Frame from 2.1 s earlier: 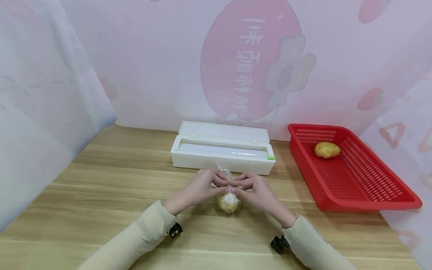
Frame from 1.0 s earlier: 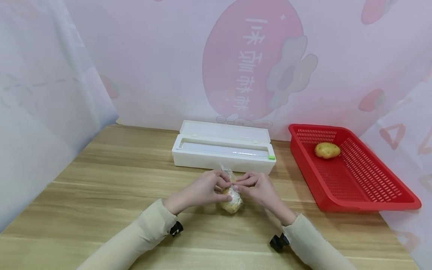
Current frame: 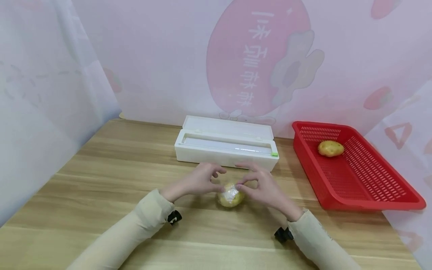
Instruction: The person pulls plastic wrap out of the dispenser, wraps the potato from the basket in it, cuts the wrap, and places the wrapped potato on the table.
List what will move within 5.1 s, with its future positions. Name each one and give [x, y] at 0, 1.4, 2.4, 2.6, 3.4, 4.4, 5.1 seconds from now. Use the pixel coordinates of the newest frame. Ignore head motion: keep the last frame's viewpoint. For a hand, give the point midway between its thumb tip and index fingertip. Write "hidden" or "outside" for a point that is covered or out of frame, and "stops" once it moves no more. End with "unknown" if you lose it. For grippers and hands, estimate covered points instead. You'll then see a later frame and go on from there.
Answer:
left hand: [218, 181] [217, 193] [222, 196] [221, 193] [223, 192] [226, 187] [225, 188]

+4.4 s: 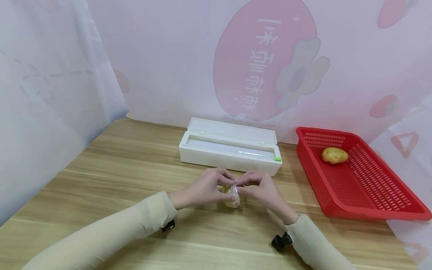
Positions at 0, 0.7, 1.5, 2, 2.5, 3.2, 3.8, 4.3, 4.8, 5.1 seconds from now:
plastic-wrapped yellow potato: [232, 197] [230, 197] [231, 197] [232, 197] [231, 197] [232, 198] [232, 197] [232, 196] [235, 191] [233, 187]

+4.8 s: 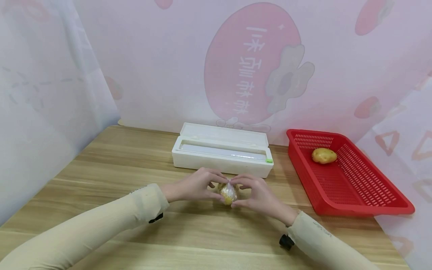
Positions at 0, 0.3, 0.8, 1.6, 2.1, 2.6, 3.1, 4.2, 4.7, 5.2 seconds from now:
plastic-wrapped yellow potato: [228, 194] [226, 190] [228, 191] [227, 194] [227, 193] [226, 193] [225, 192] [192, 180] [141, 164] [117, 161]
left hand: [219, 191] [219, 189] [221, 180] [219, 191] [219, 196] [218, 193] [220, 193] [185, 179] [134, 163] [111, 159]
right hand: [222, 193] [220, 187] [223, 183] [222, 187] [219, 192] [219, 192] [221, 191] [230, 188] [233, 186] [234, 186]

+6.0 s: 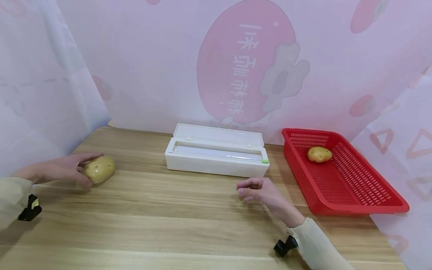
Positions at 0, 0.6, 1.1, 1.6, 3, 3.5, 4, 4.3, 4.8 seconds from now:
left hand: [92, 167] [100, 156] [140, 149] [168, 153] [175, 152] [173, 148] stops
right hand: [230, 188] [236, 178] [249, 158] [254, 154] [249, 159] [249, 159] [247, 158] stops

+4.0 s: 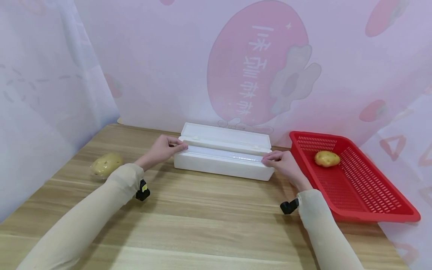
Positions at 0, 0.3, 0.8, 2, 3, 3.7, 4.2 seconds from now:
left hand: [180, 148] [180, 148] [181, 145] [181, 145] [181, 145] [179, 138] [178, 134]
right hand: [254, 160] [254, 159] [251, 159] [246, 158] [245, 157] [250, 149] [251, 150]

